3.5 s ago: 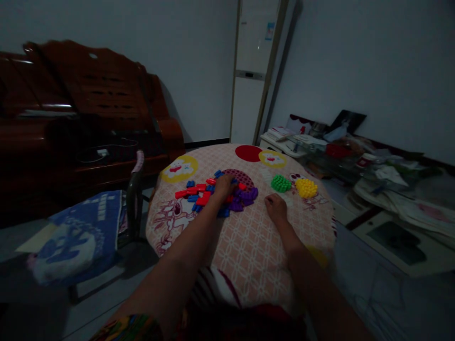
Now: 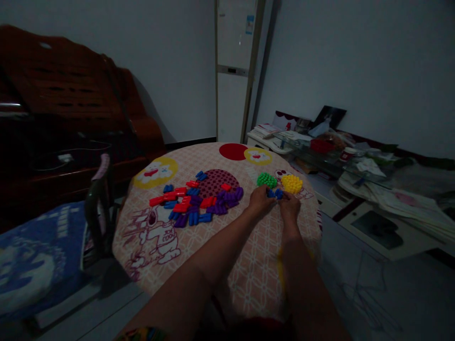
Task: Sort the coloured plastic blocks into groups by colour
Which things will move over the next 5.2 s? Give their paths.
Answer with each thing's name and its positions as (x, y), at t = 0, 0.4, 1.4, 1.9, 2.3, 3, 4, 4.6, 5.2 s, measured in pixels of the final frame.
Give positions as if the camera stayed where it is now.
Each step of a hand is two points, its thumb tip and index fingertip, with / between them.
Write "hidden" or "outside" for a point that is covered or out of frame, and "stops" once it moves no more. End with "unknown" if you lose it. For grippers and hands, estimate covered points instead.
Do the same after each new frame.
blue plastic block: (201, 175) (201, 175) (215, 171) (223, 169) (263, 195) (268, 195) stops
blue plastic block: (168, 189) (168, 189) (168, 189) (168, 189) (168, 189) (168, 189) (168, 189) (191, 178) (214, 168)
left hand: (273, 200)/(271, 193) (276, 199)/(276, 190) (208, 177)/(208, 172) (221, 172)/(223, 167) (261, 192)/(262, 196) (270, 203)/(268, 190) (272, 202)/(268, 191) (178, 183)/(177, 180) (214, 173)/(216, 168)

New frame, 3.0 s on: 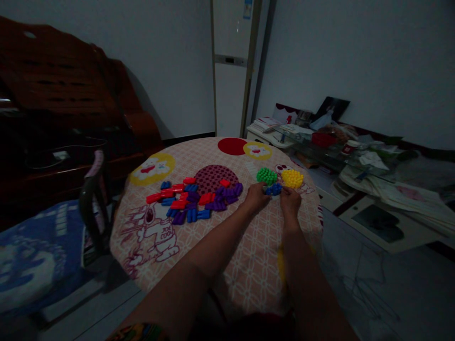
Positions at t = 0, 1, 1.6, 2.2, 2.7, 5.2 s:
blue plastic block: (166, 185) (166, 185) (188, 174) (212, 163) (267, 188) (270, 190)
blue plastic block: (191, 188) (191, 188) (191, 188) (191, 188) (191, 188) (204, 180)
left hand: (270, 198)/(268, 186) (272, 197)/(268, 186) (175, 179)/(174, 177) (212, 169)/(214, 164) (268, 196)/(268, 190) (210, 181)/(210, 179)

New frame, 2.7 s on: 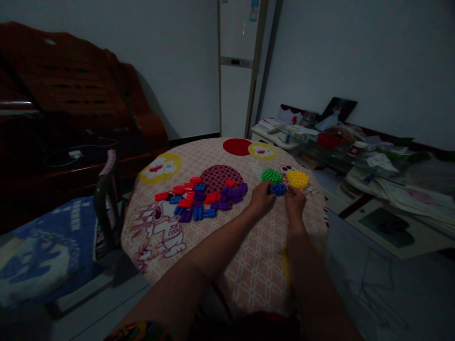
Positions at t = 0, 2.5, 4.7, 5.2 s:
blue plastic block: (200, 187) (210, 179) hidden hidden
left hand: (272, 197)/(273, 190) (216, 181)/(215, 178) (254, 189)/(260, 185) (214, 179)/(217, 179)
right hand: (288, 193)/(285, 186) (292, 189)/(288, 194) unknown

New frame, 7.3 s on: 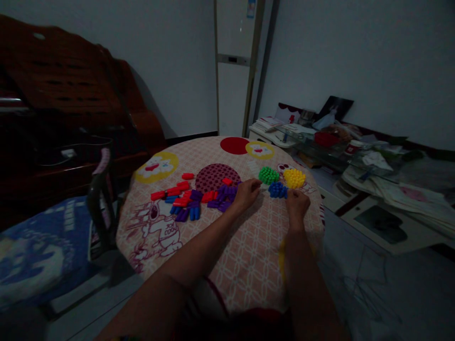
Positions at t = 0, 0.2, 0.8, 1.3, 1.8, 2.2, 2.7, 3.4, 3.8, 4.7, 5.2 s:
blue plastic block: (171, 199) (171, 199) (171, 199) (171, 199) (171, 199) (171, 199) (171, 199) (171, 199) (171, 199) (213, 186) (236, 179)
left hand: (257, 190)/(262, 184) (255, 191)/(261, 185) (256, 192)/(261, 187) (255, 192)/(260, 188) (255, 192)/(260, 188) (254, 194)/(260, 189) (253, 195)/(259, 190) (254, 195)/(259, 191) (254, 195)/(259, 191) (175, 199)/(169, 199) (233, 184)/(235, 182)
right hand: (290, 190)/(287, 191) (287, 195)/(288, 190) (287, 193)/(284, 195) (291, 193)/(287, 196) (286, 199)/(289, 200) (285, 199)/(286, 195) (285, 199)/(285, 194) (282, 198)/(286, 193) (283, 199)/(287, 192) (290, 194)/(292, 191) (291, 194)/(292, 190)

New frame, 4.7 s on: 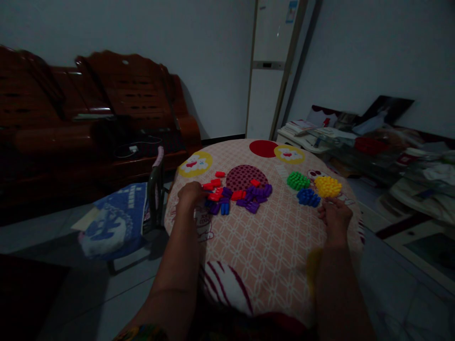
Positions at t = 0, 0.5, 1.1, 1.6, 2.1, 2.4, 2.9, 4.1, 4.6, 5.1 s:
blue plastic block: (243, 185) (266, 180) (311, 197) (305, 197) (305, 202) hidden hidden hidden hidden hidden
blue plastic block: (225, 207) (225, 207) (225, 207) (225, 207) (229, 203) (231, 201) (254, 190) (295, 194) (298, 194) (299, 194)
left hand: (209, 192)/(204, 192) (262, 185)/(265, 183) (311, 204)/(311, 203) (300, 204)/(304, 199) (229, 208)/(232, 204) (228, 206)/(231, 205) (253, 192)/(253, 193) (292, 195)/(293, 192) (295, 193)/(295, 192) (296, 200)/(297, 195)

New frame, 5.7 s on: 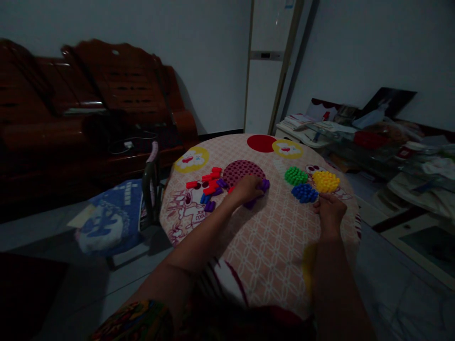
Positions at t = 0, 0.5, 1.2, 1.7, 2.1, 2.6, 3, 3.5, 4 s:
blue plastic block: (205, 199) (237, 199) (282, 200) (297, 193) stops
left hand: (259, 192)/(260, 188) (207, 198)/(205, 189) (279, 195)/(281, 195) (294, 194)/(297, 191) (297, 202)/(294, 187) (298, 201)/(296, 193) (293, 200)/(292, 188) (264, 190)/(262, 184) (269, 186)/(271, 177)
right hand: (319, 200)/(319, 195) (317, 198)/(318, 195) (319, 199)/(318, 194) (318, 198)/(317, 193) (320, 199)/(318, 193) (316, 197)/(313, 191) (320, 197)/(320, 193) (322, 200)/(321, 195) (330, 195)/(325, 194)

